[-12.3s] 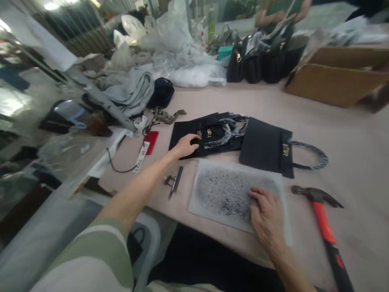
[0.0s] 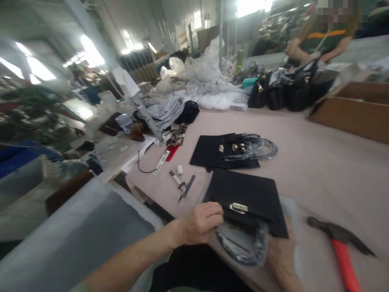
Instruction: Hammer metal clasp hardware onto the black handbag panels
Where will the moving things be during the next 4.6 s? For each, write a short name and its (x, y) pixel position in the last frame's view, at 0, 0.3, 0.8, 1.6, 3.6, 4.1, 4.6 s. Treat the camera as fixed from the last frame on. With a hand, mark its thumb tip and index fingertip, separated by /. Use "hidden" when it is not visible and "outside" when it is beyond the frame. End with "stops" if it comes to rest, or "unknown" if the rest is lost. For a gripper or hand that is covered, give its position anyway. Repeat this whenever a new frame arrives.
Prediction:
black handbag panel with handle and gold clasp: (244, 201) (227, 201) (243, 204) stops
small white bottle: (180, 170) (180, 170) (180, 170) (180, 170) (158, 155) hidden hidden
left hand: (218, 222)/(224, 226) (204, 235)/(211, 241) (222, 245)/(220, 243) (179, 198)/(184, 198) (159, 156)/(159, 154) (169, 135)/(168, 135) unknown
right hand: (262, 219)/(260, 212) (276, 232)/(273, 223) (237, 232)/(238, 217) (232, 234)/(230, 212) unknown

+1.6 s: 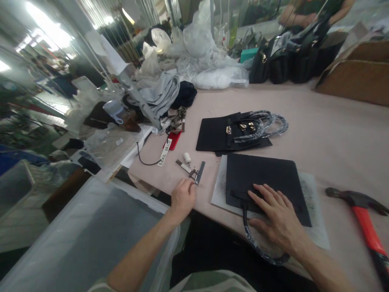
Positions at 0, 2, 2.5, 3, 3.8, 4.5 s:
small white bottle: (187, 158) (159, 144) hidden hidden hidden hidden
left hand: (193, 186)/(197, 186) (162, 146)/(161, 144) (168, 121)/(167, 121) unknown

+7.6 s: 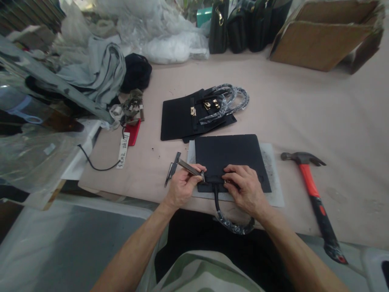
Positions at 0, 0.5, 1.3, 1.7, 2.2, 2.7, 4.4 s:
black handbag panel with handle and gold clasp: (230, 161) (230, 161) (228, 163) (231, 163) (227, 162) (226, 163) (209, 182)
two-pronged metal punch: (190, 169) (193, 167) (196, 173) (196, 173) (194, 169) (167, 149) (162, 160)
left hand: (201, 175)/(201, 173) (203, 174)/(203, 172) (206, 179)/(207, 178) (204, 179)/(206, 178) (204, 175)/(204, 174) (175, 161)/(172, 165) (184, 197)/(186, 189)
right hand: (227, 182)/(222, 180) (227, 181)/(223, 180) (269, 185)/(268, 181) (264, 182)/(267, 183) (246, 179)/(244, 176) (251, 168)/(250, 167) (298, 167)/(292, 147)

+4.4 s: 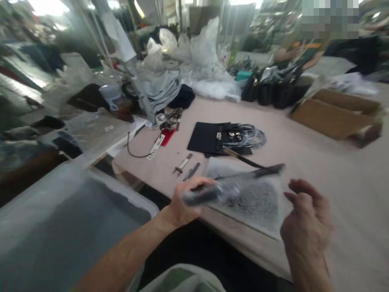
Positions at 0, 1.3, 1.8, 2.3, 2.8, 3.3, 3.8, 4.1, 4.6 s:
black handbag panel with handle and gold clasp: (234, 183) (133, 235) stops
black handbag panel with handle and gold clasp: (211, 138) (211, 138) (211, 138) (217, 139) (243, 189) stops
right hand: (301, 195)/(300, 183) (248, 197)/(247, 193) (255, 198)/(255, 194) (261, 200)/(256, 196) (285, 208)/(282, 200) (241, 209)/(239, 201) (235, 203)/(232, 196) (234, 202)/(233, 195) (230, 206)/(233, 194)

